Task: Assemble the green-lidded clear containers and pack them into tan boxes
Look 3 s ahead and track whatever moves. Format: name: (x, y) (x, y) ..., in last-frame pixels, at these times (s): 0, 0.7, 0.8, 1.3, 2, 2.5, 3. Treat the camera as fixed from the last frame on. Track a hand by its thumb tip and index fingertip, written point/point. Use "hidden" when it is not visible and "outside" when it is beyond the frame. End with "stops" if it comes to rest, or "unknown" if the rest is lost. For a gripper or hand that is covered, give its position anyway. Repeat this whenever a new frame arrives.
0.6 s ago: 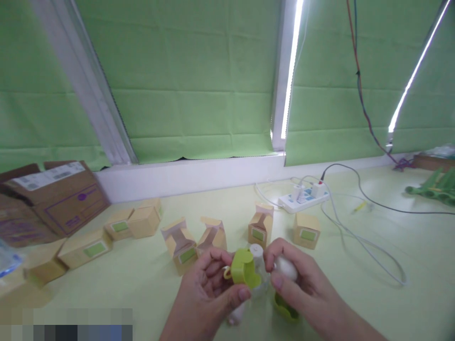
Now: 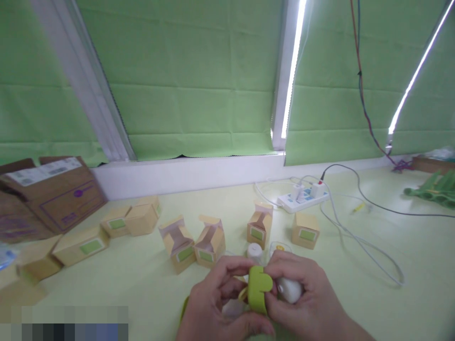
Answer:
green lid: (258, 288) (266, 287) (264, 286) (266, 282) (260, 284) (261, 279) (237, 265)
white rounded insert: (289, 289) (290, 283) (288, 282) (289, 281) (285, 282) (285, 279) (291, 268)
yellow plastic loop: (243, 295) (246, 287) (246, 286) (248, 280) (244, 279) (247, 281) (269, 265)
left hand: (279, 333)/(252, 274) (256, 284)/(248, 295) (256, 283)/(250, 292) (257, 283)/(246, 292) (257, 281)/(254, 287) (268, 302)/(253, 252) (246, 272)/(236, 247)
right hand: (263, 290)/(262, 300) (256, 296)/(265, 302) (256, 295)/(263, 298) (254, 298)/(259, 297) (254, 298)/(261, 300) (256, 287)/(258, 289) (267, 270)/(274, 274)

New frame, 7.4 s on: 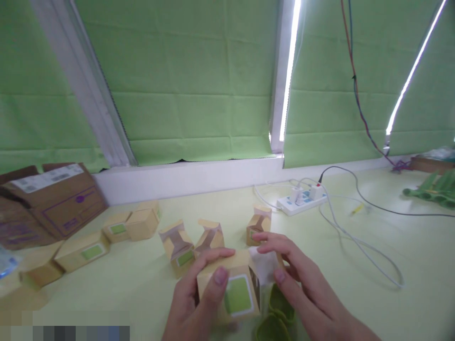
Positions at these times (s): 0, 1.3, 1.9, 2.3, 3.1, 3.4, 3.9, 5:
tan box with green label: (231, 287) (227, 281) (228, 282) (235, 286) (235, 265) (285, 227) (296, 229) (296, 229)
green lid: hidden hidden hidden hidden (281, 280) (312, 248) (324, 236) (289, 252)
clear container: hidden hidden hidden hidden (286, 306) hidden hidden (243, 287)
yellow plastic loop: hidden hidden hidden hidden (282, 258) hidden hidden (309, 246)
right hand: (279, 273)/(259, 257) (262, 282)/(258, 288) (260, 277)/(244, 267) (264, 267)/(258, 275) (273, 267)/(262, 241) (284, 241)/(284, 225) (311, 222)/(311, 212) (298, 250)/(279, 238)

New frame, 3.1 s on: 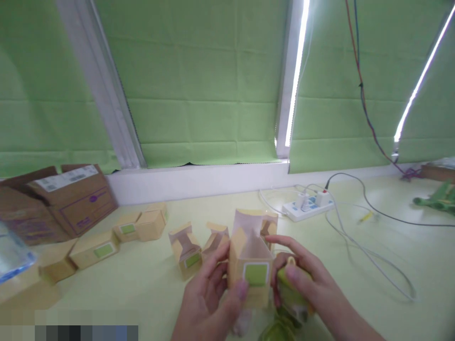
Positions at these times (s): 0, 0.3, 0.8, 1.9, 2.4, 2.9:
tan box with green label: (250, 265) (296, 231) (307, 233) stops
green lid: (290, 284) (322, 253) (332, 242) (298, 256) (282, 268) (273, 277)
clear container: (296, 310) hidden hidden (252, 289) hidden hidden
white rounded insert: hidden hidden hidden (284, 254) (270, 272) (261, 284)
yellow plastic loop: (291, 262) hidden hidden (319, 251) (299, 257) hidden
left hand: (246, 275)/(236, 245) (237, 266)/(234, 243) (228, 263)/(231, 250) (250, 307)/(253, 268) unknown
right hand: (283, 271)/(270, 244) (293, 245)/(292, 230) (319, 227)/(319, 217) (307, 255)/(287, 242) (291, 258)/(270, 248) (280, 260)/(261, 254)

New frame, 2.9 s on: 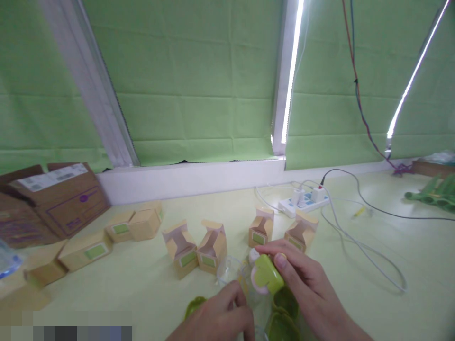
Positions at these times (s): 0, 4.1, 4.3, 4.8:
green lid: (268, 274) (248, 318) (248, 320) (253, 320)
white rounded insert: (257, 281) (211, 316) (212, 320) (212, 320)
left hand: (255, 338)/outside (231, 294)/(248, 287) (230, 299)/(248, 291) unknown
right hand: (275, 257)/(256, 252) (257, 330)/(255, 320) (254, 337)/(254, 326) (260, 328)/(256, 308)

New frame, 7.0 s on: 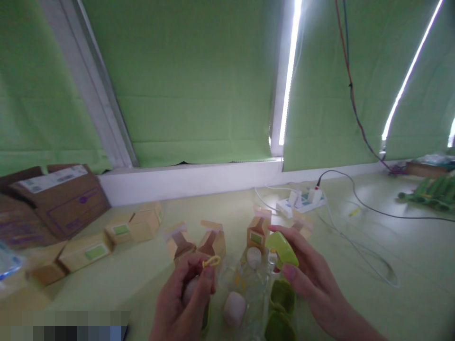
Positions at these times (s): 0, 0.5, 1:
green lid: (282, 250) (306, 270) (315, 284)
white rounded insert: (192, 292) (205, 304) (218, 316)
yellow plastic loop: (211, 262) (225, 273) (239, 285)
right hand: (280, 266)/(272, 233) (311, 287)/(298, 258) (315, 290)/(303, 275)

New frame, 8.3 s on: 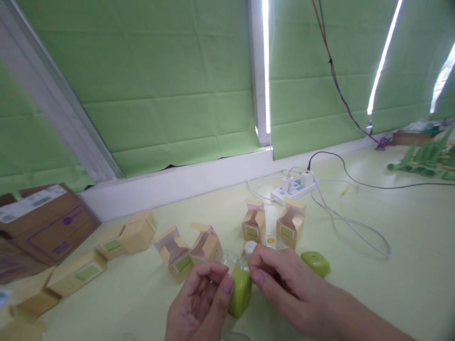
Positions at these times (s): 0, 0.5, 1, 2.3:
green lid: hidden (219, 283) (245, 284) (234, 276)
yellow plastic loop: hidden (294, 311) (279, 278) (254, 261)
right hand: (253, 279)/(261, 292) outside (239, 309)/(249, 297) (244, 278)/(245, 257)

